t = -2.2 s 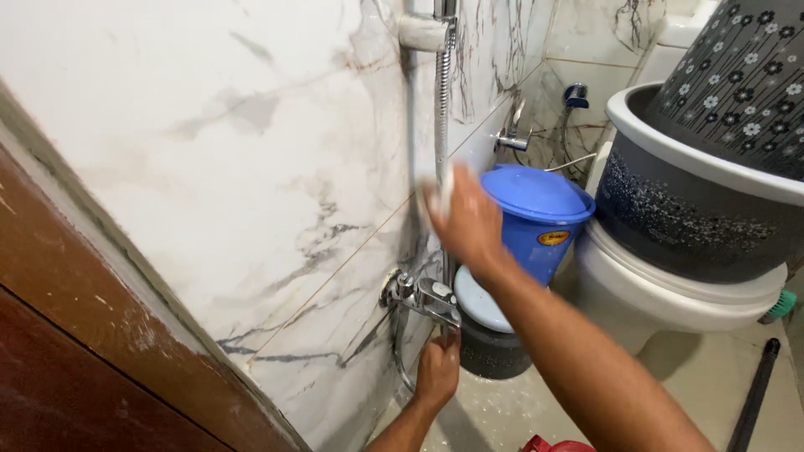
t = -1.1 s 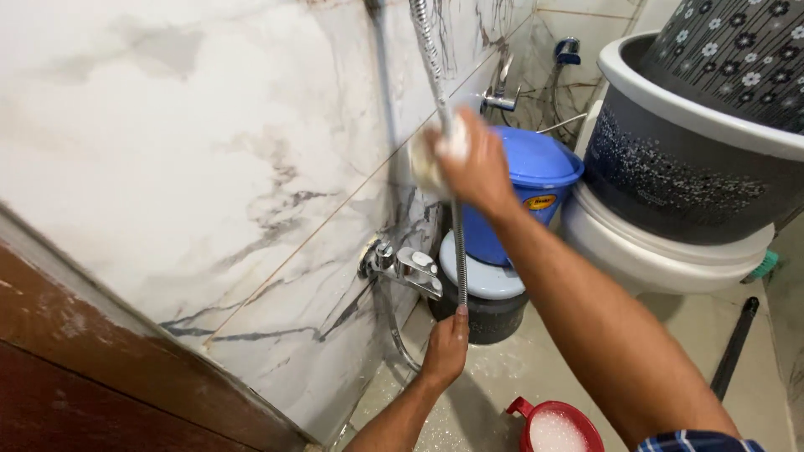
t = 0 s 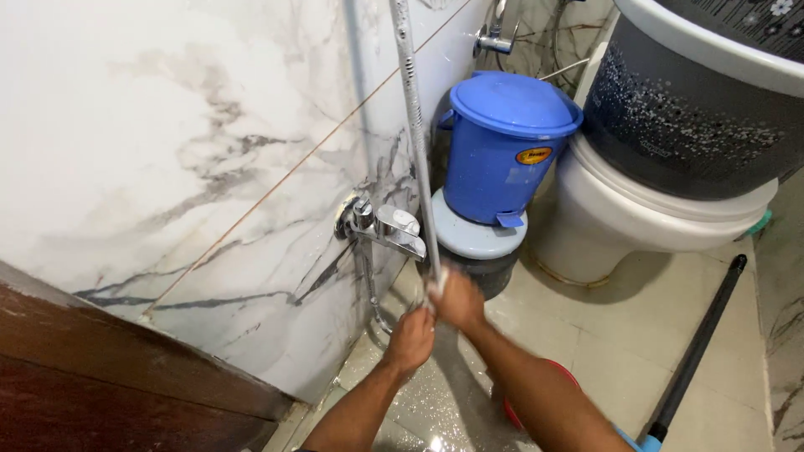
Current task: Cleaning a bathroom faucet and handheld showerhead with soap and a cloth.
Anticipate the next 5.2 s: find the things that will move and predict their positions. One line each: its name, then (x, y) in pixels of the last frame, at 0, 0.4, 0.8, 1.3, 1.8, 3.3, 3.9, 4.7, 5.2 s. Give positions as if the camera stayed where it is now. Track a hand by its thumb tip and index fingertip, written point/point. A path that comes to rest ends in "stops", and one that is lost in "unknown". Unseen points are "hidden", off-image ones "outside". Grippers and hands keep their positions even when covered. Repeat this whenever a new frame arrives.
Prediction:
soapy white cloth: (435, 289) (420, 38) (438, 256) (419, 46) (420, 294) (417, 188) (416, 196) (425, 188) (423, 171)
flexible metal shower hose: (435, 270) (447, 288) (434, 272) (440, 288) (426, 278) (416, 270) stops
left hand: (429, 308)/(434, 321) (441, 315)/(443, 330) (427, 306)/(425, 322) (434, 313)/(433, 326) (420, 324)/(416, 338) (364, 214)/(394, 216) stops
right hand: (428, 281)/(433, 276) (437, 61)/(462, 35) (427, 247)/(437, 239) (437, 44)/(464, 15) (409, 291)/(424, 288) (425, 170)/(412, 157) (425, 179)/(409, 166) (434, 177)/(429, 157) (444, 160)/(439, 142)

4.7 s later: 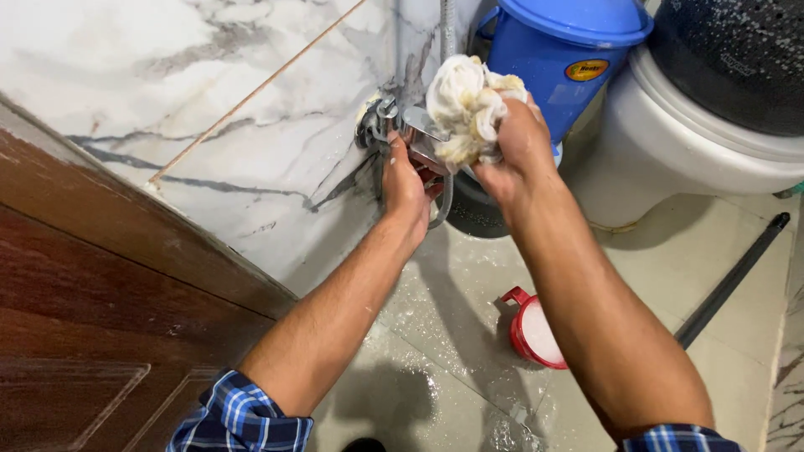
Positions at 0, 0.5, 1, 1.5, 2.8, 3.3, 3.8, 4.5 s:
soapy white cloth: (471, 108) (471, 86) (483, 120) (501, 130) (463, 152) (464, 154) (464, 151) (396, 202)
flexible metal shower hose: (446, 201) (446, 201) (446, 201) (446, 201) (446, 201) (446, 201) (446, 201) (489, 185)
left hand: (393, 135)/(428, 143) (398, 136)/(431, 148) (406, 143)/(435, 149) (447, 138)/(439, 144) (428, 148)/(389, 150) (427, 151)/(391, 155) (416, 168)/(394, 160) (365, 182)/(383, 182)
right hand: (484, 95)/(481, 71) (499, 74)/(496, 51) (496, 90)/(476, 83) (521, 103)/(513, 88) (464, 141)/(470, 132) (462, 144)/(465, 129) (461, 139)/(465, 123) (401, 191)/(407, 170)

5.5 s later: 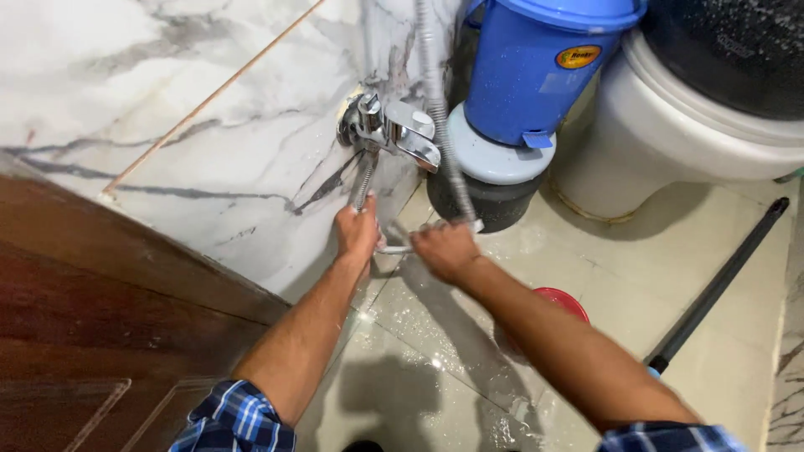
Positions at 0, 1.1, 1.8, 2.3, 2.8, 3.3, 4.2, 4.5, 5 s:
soapy white cloth: (440, 230) outside outside (533, 96) (485, 170) (511, 193) (475, 220) (470, 225) (475, 237)
chrome handheld showerhead: hidden hidden outside (506, 149) (480, 214) (476, 225) (450, 212) (458, 212) (466, 218)
flexible metal shower hose: (459, 213) (494, 180) (472, 156) (397, 355) (393, 337) (390, 348) (446, 341) (447, 342) (442, 355)
left hand: (373, 196)/(376, 213) outside unknown

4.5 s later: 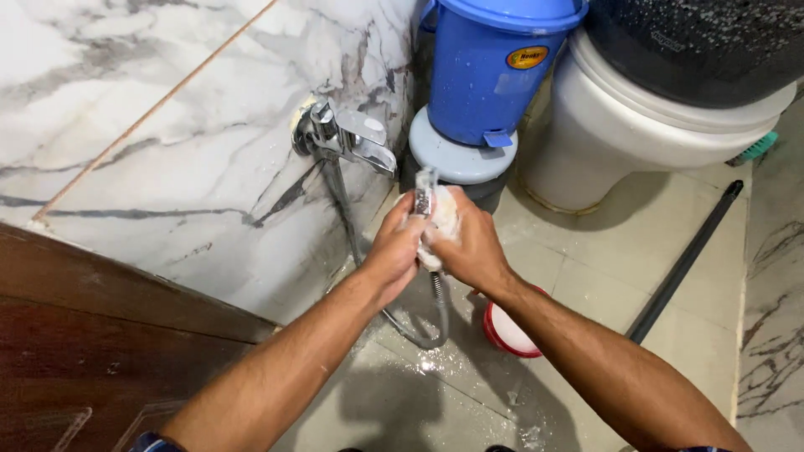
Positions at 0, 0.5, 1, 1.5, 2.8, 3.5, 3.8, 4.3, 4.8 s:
soapy white cloth: (438, 223) (445, 235) (448, 235) (462, 235) (447, 239) (491, 246) (465, 240) (455, 233) (450, 242)
chrome handheld showerhead: (425, 211) (431, 217) (465, 202) (467, 229) (437, 253) (441, 239) (441, 226) (423, 225) (424, 235)
flexible metal shower hose: (425, 344) (420, 357) (378, 308) (401, 349) (385, 352) (386, 344) (401, 345) (418, 357) (417, 365)
left hand: (429, 211)/(436, 189) (435, 209)/(439, 199) (441, 250)/(458, 261) (444, 268)/(446, 290) (425, 267)/(420, 289) (418, 255)/(422, 272) (433, 260)/(442, 278) (427, 231)/(431, 220) (412, 201)/(431, 196)
right hand: (428, 229)/(432, 199) (435, 237)/(428, 229) (453, 209)/(442, 204) (469, 204)/(459, 205) (446, 261)/(443, 219) (493, 260)/(511, 232) (462, 227)/(453, 221) (437, 255)/(457, 212) (437, 250)/(444, 223)

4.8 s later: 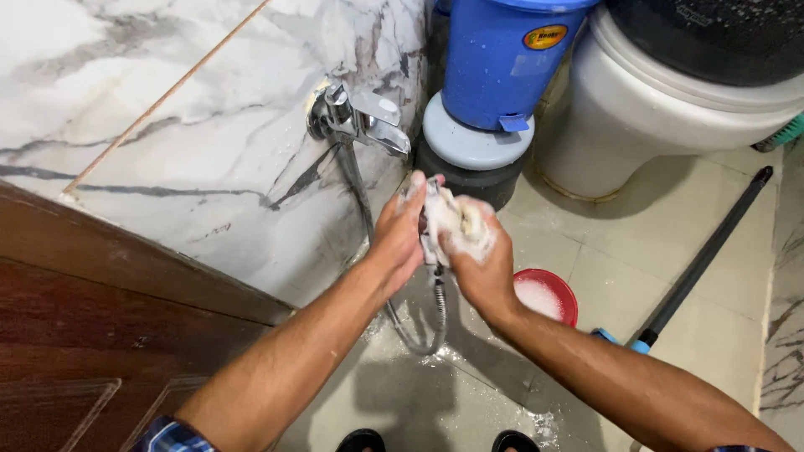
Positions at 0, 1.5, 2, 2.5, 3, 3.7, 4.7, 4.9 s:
soapy white cloth: (457, 226) (440, 313) (441, 259) (445, 269) (430, 307) (459, 181) (481, 172) (465, 179)
chrome handheld showerhead: (431, 220) (406, 195) (401, 200) (431, 190) (391, 135) (427, 209) (417, 213) (423, 207)
flexible metal shower hose: (425, 352) (399, 291) (411, 321) (412, 313) (429, 286) (397, 323) (387, 348) (390, 345)
left hand: (419, 185)/(439, 182) (393, 134)/(406, 176) (395, 140)/(410, 149) (431, 137)/(443, 176) (393, 75)/(398, 117) (402, 156)/(437, 202) (397, 172)/(458, 185) (389, 170)/(434, 156)
right hand: (444, 234)/(452, 207) (419, 322)/(422, 288) (455, 276)/(461, 216) (424, 275)/(417, 262) (410, 313)/(413, 306) (434, 185)/(455, 153) (475, 147)/(466, 159) (445, 166)/(447, 161)

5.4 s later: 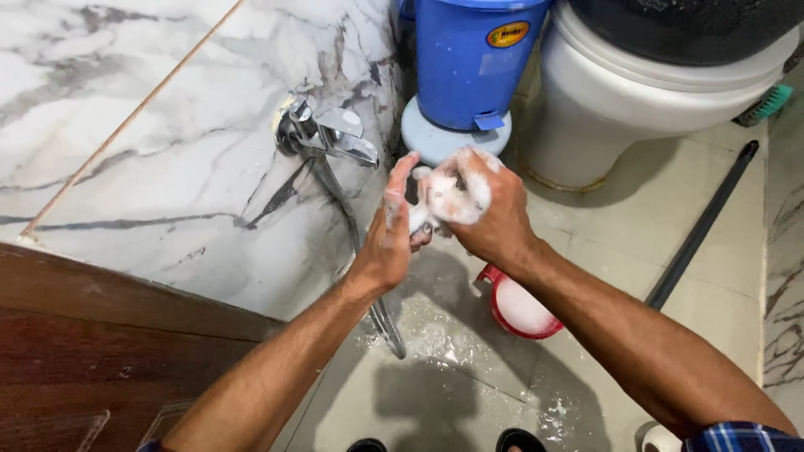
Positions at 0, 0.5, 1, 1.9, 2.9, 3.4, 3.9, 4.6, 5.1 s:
soapy white cloth: (452, 195) (482, 198) (426, 268) (464, 254) (439, 231) (497, 183) (473, 183) (485, 200) (458, 219)
chrome handheld showerhead: (422, 218) (432, 220) (403, 227) (455, 208) (452, 228) (449, 230) (440, 226) (443, 207) (438, 211)
flexible metal shower hose: (398, 352) (402, 354) (419, 331) (392, 333) (363, 266) (381, 329) (413, 337) (409, 336) (406, 342)
left hand: (390, 194)/(412, 158) (406, 206)/(429, 168) (374, 173)/(385, 184) (432, 237)/(443, 247) (434, 264)/(429, 274) (436, 255)/(423, 243) (431, 237)/(442, 257) (421, 221)/(433, 256) (418, 225)/(429, 259)
right hand: (427, 189)/(443, 176) (459, 186)/(465, 183) (418, 280)/(408, 238) (452, 257)/(453, 242) (420, 211)/(436, 200) (495, 153)/(500, 153) (446, 187)/(475, 157) (498, 172)/(508, 158) (443, 201)/(450, 189)

